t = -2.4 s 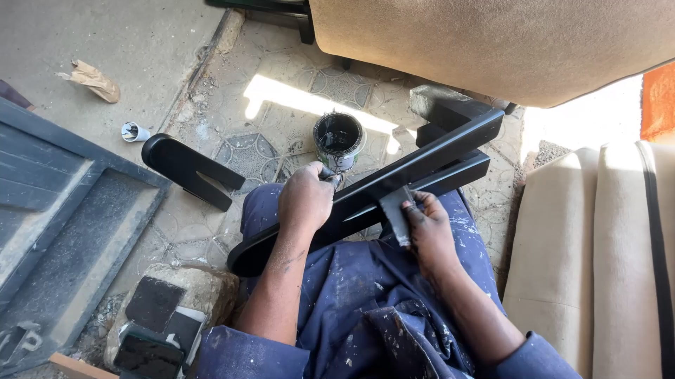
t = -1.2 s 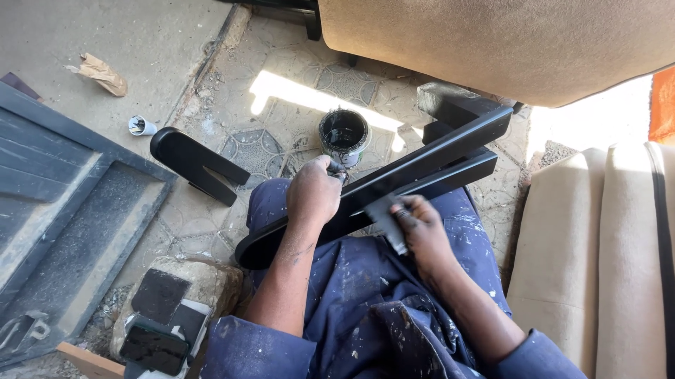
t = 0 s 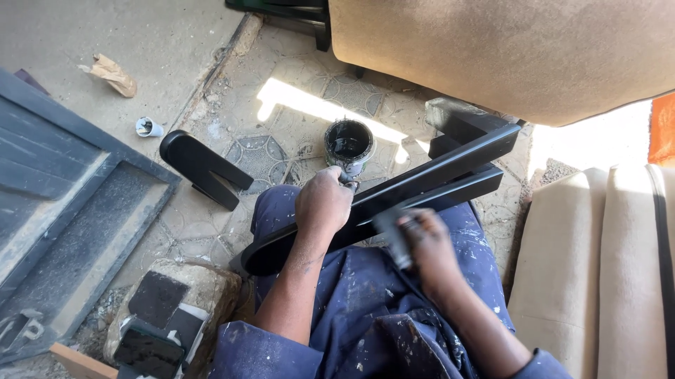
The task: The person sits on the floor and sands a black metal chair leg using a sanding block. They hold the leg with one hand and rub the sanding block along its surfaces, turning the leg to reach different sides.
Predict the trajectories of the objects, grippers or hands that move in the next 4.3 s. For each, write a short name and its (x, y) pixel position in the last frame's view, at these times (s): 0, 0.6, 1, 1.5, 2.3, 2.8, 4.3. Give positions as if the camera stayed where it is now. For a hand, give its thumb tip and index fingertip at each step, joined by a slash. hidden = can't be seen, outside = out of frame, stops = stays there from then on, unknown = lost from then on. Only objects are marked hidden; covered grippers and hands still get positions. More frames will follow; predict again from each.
dark gray sanding pad: (394, 236) (415, 219) (405, 227) (394, 238) (401, 230) (417, 218) (393, 236)
right hand: (401, 218)/(399, 217) (425, 209)/(423, 206) (417, 210)/(415, 207) (399, 219)/(400, 215) (409, 212)/(408, 210) (430, 206)/(428, 203) (397, 219)/(396, 218)

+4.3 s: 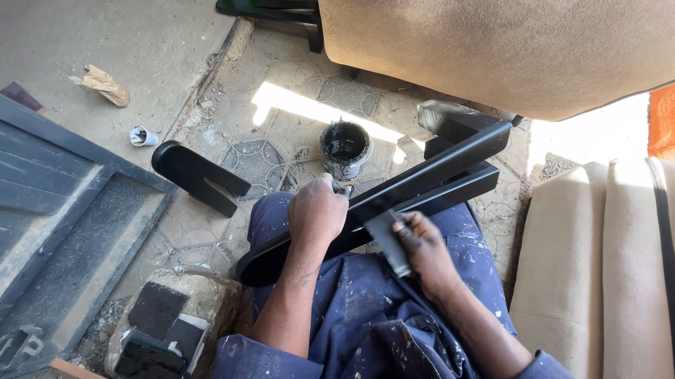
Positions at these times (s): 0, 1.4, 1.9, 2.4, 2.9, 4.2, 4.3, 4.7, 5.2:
right hand: (392, 223)/(390, 222) (393, 224)/(393, 222) (404, 217)/(401, 216) (399, 222)/(397, 219) (392, 228)/(390, 225) (387, 231)/(387, 226) (401, 224)/(399, 220) (408, 221)/(407, 219) (390, 231)/(388, 228)

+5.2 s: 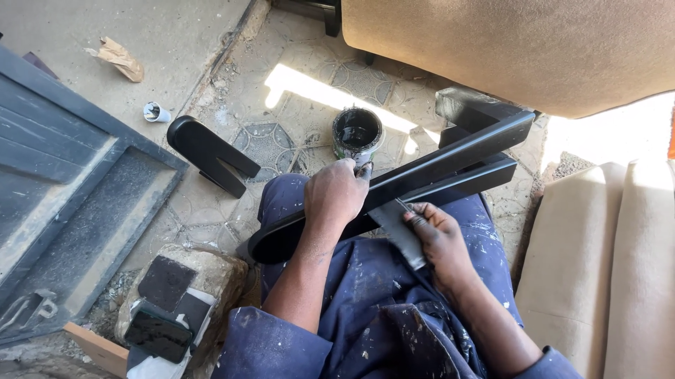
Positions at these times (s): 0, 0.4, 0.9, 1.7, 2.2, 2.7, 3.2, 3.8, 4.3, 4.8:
dark gray sanding pad: (399, 233) (418, 221) (448, 210) (451, 213) (482, 181) (474, 175) (455, 182) (439, 193) (431, 196) (471, 179)
left hand: (364, 174)/(357, 178) (372, 174)/(362, 188) (387, 186)/(370, 205) (388, 193)/(379, 198) (382, 193)/(368, 203) (374, 190)/(367, 193) (373, 194)/(370, 194) (370, 191)/(365, 195) (381, 172)/(355, 194) (350, 174)/(346, 176)
right hand: (405, 215)/(403, 212) (428, 207)/(422, 206) (459, 205)/(463, 200) (461, 211)/(463, 200) (501, 197)/(497, 186) (482, 175)/(463, 171) (457, 196)/(439, 183) (441, 213)/(418, 198) (438, 211)/(421, 205) (478, 190)/(453, 181)

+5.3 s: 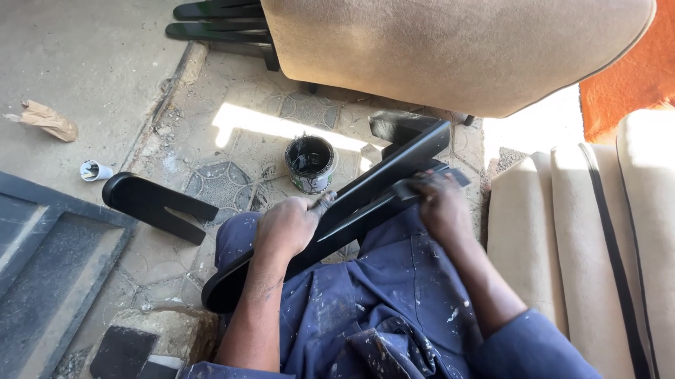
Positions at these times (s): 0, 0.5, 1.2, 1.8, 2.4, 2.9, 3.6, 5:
dark gray sanding pad: (426, 184) (431, 184) (358, 236) (389, 238) (384, 237) (376, 218) (411, 206) (398, 192)
left hand: (329, 201)/(317, 223) (335, 225)/(327, 219) (330, 214)/(318, 231) (313, 209)/(307, 192) (310, 203)/(310, 201) (315, 200)/(312, 211) (301, 208)/(301, 199) (312, 226)/(302, 218)
right hand: (429, 195)/(409, 185) (429, 194)/(412, 187) (364, 254)/(351, 252) (383, 229)/(383, 229) (379, 224)/(383, 233) (379, 188)/(376, 195) (424, 182)/(420, 185) (393, 220)/(394, 214)

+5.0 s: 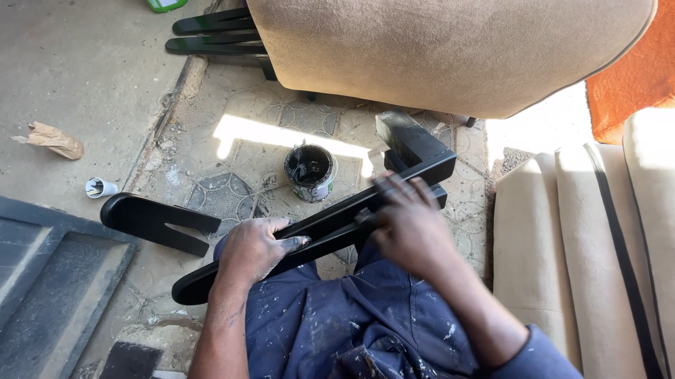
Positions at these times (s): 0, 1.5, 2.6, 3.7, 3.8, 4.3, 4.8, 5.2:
long black forked chair leg: (322, 233) (341, 246) (342, 249) (366, 237) (367, 237) (359, 245) (354, 251) (357, 245)
dark gray sanding pad: (385, 205) (446, 222) (432, 172) (478, 206) (472, 210) (451, 224) (423, 249) (458, 223)
left hand: (299, 242)/(290, 234) (362, 212)/(368, 232) (360, 191)/(355, 237) (377, 219)/(375, 240) (376, 219)/(375, 243) (372, 206)/(367, 234) (375, 203)/(368, 236) (382, 225)/(376, 242)
right hand: (381, 235)/(382, 228) (447, 199)/(449, 209) (428, 176)/(413, 168) (458, 172)/(466, 182) (446, 179)/(459, 187) (440, 194)/(448, 201) (420, 208)/(423, 220) (469, 181)/(475, 195)

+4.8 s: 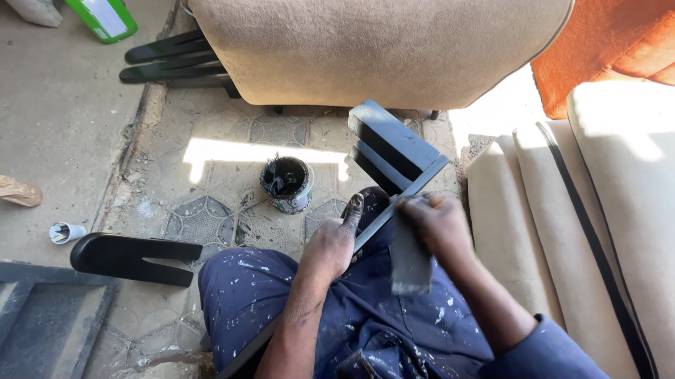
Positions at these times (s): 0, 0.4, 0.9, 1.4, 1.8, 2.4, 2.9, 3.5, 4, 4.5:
long black forked chair leg: (345, 258) (347, 252) (348, 253) (350, 254) (351, 255) (348, 259) (350, 258) (348, 254) (338, 257) (326, 258)
dark gray sanding pad: (411, 246) (440, 216) (422, 246) (400, 270) (401, 270) (407, 253) (382, 287) (370, 303) (368, 279) (428, 204)
left hand: (358, 208)/(356, 241) (368, 228)/(365, 246) (365, 223)/(365, 242) (363, 224)/(362, 244) (363, 223)/(361, 242) (362, 223)/(360, 245) (363, 215)/(362, 252) (356, 213)/(357, 240) (342, 202)/(350, 234) (340, 222)/(340, 239)
right hand: (402, 206)/(406, 217) (444, 173)/(452, 186) (406, 210)/(421, 219) (381, 224)/(393, 240) (382, 225)/(394, 242) (403, 207)/(407, 223) (378, 242)/(385, 253) (359, 254)/(367, 269) (361, 232)/(372, 248) (413, 199)/(424, 204)

